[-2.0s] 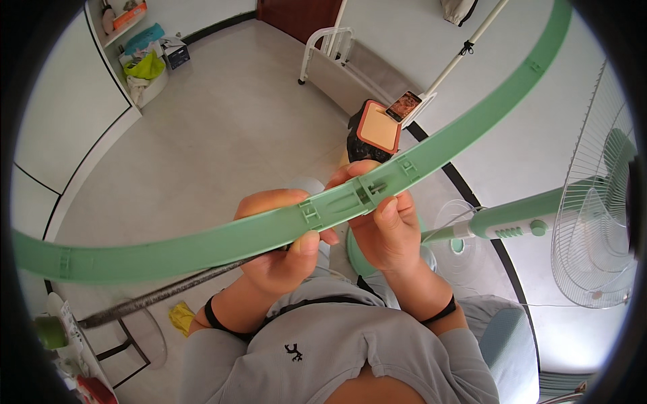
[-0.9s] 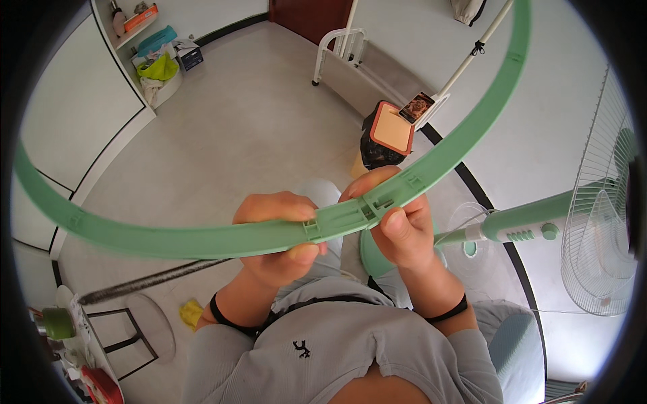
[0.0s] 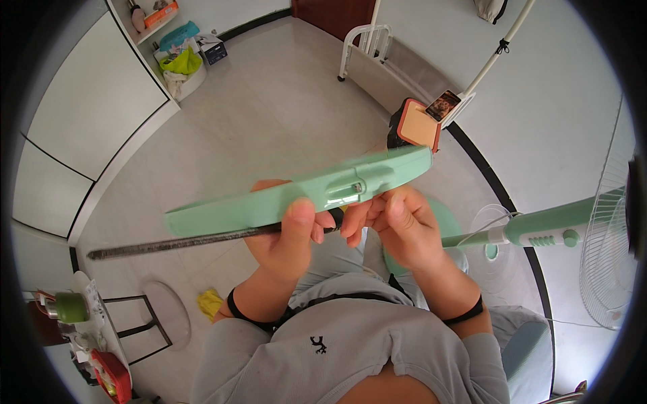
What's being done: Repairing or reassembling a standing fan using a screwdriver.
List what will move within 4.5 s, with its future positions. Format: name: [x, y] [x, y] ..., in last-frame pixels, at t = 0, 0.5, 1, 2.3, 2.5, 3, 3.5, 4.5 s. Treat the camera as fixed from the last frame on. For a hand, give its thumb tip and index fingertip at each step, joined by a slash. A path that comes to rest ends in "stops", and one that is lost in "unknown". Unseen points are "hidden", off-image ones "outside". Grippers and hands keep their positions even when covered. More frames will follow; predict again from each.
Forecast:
green plastic fan guard ring: [303, 194] [322, 191] [344, 201] [382, 215] [378, 213] [357, 214] [353, 205] [365, 210]
long screwdriver with black and yellow handle: [227, 236] [243, 219] [260, 222] [288, 235] [290, 243] [271, 261] [255, 223] [275, 227]
left hand: [301, 205]/[300, 196] [295, 197]/[301, 194] [327, 205]/[331, 202] [358, 215]/[355, 208] [385, 226]/[382, 222] [384, 226]/[380, 221] [376, 219]/[374, 215] [387, 233]/[386, 233]
right hand: [390, 203]/[357, 210] [401, 220]/[426, 169] [397, 233]/[414, 191] [457, 252]/[453, 207] [457, 249]/[457, 209] [434, 244]/[449, 205] [412, 247]/[430, 210] [408, 253]/[425, 219]

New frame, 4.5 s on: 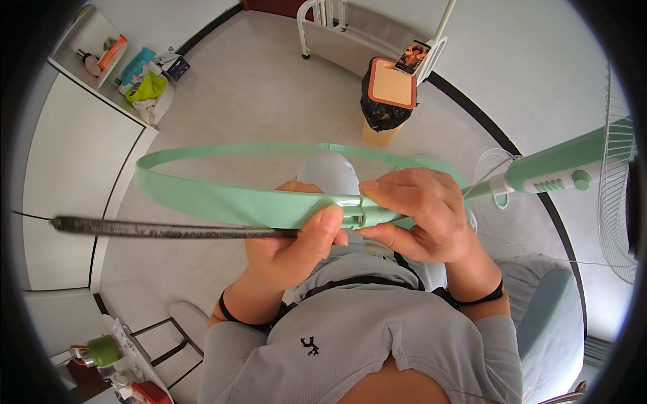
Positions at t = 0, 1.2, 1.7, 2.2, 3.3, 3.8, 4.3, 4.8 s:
green plastic fan guard ring: [301, 192] [265, 180] [280, 235] [300, 232] [298, 234] [285, 233] [265, 222] [251, 220]
long screwdriver with black and yellow handle: [207, 232] [190, 276] [182, 279] [193, 292] [186, 279] [186, 286] [181, 279] [174, 276]
left hand: [332, 212]/[332, 213] [297, 254]/[294, 242] [258, 257]/[276, 222] [280, 260]/[283, 221] [247, 266]/[260, 220] [246, 269]/[254, 222] [241, 254]/[238, 215] [233, 251]/[229, 214]
right hand: [370, 229]/[375, 186] [357, 229]/[351, 212] [350, 201]/[344, 194] [374, 189]/[369, 173] [467, 209]/[430, 132] [446, 185]/[401, 134] [412, 167]/[370, 120] [407, 173]/[357, 129]

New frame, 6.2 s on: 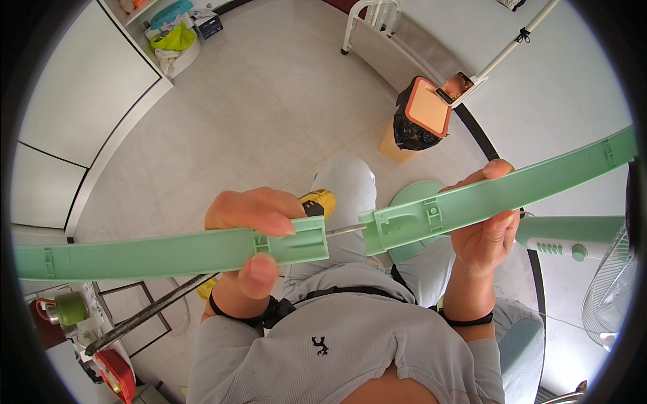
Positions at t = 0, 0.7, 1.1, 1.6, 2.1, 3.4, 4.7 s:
green plastic fan guard ring: [313, 240] [323, 245] [335, 245] [349, 242] [354, 244] [350, 201] [347, 218]
long screwdriver with black and yellow handle: [202, 279] [206, 285] [208, 290] [223, 301] [219, 291] [235, 200] [214, 243]
left hand: [271, 269]/[273, 219] [279, 287]/[290, 228] [296, 279]/[303, 224] [327, 285]/[332, 238] [324, 268]/[322, 240] [300, 183]/[316, 227] [315, 210]/[339, 202]
right hand: [509, 224]/[481, 166] [504, 228]/[479, 172] [487, 241]/[471, 188] [458, 248]/[456, 202] [425, 257]/[436, 206] [405, 234]/[421, 201] [409, 260]/[428, 206]

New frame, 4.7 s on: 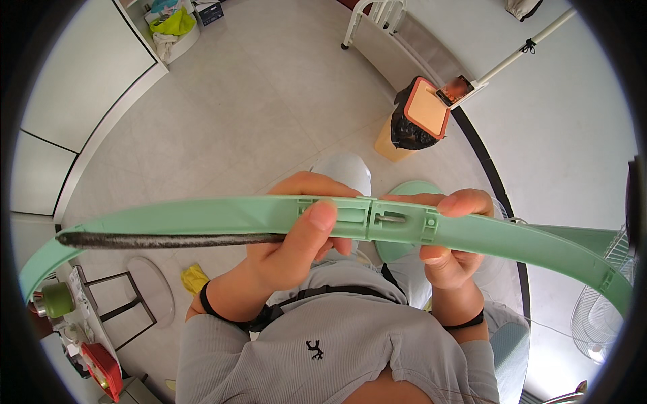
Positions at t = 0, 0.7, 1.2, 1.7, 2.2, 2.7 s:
green plastic fan guard ring: [359, 218] [307, 222] [276, 188] [301, 178] [331, 141] [312, 174]
long screwdriver with black and yellow handle: [212, 239] [197, 257] [215, 231] [258, 168] [415, 169] [507, 235]
left hand: [326, 208]/[349, 200] [270, 235]/[319, 198] [291, 180]/[317, 184] [306, 155]/[330, 131] [309, 71]/[244, 19] [430, 90]/[421, 76]
right hand: [419, 263]/[442, 209] [410, 207]/[397, 189] [373, 162]/[353, 162] [333, 248]/[329, 202] [443, 267]/[453, 234] [530, 324]/[542, 301]

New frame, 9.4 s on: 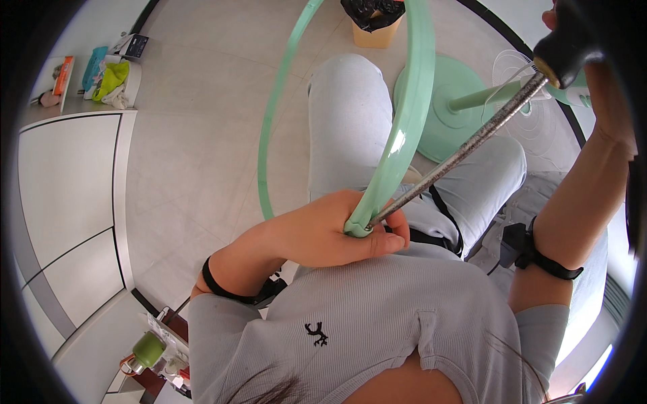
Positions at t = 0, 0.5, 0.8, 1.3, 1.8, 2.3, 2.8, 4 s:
green plastic fan guard ring: [359, 116] [354, 82] [279, 84] [137, 113] [156, 203] [169, 151] [158, 150] [337, 88]
long screwdriver with black and yellow handle: hidden hidden [547, 75] [352, 159] [372, 189] [409, 157] [421, 147] [436, 155]
left hand: [402, 249]/[398, 244] [398, 230]/[397, 228] [252, 96]/[350, 144] [94, 87]/outside unknown

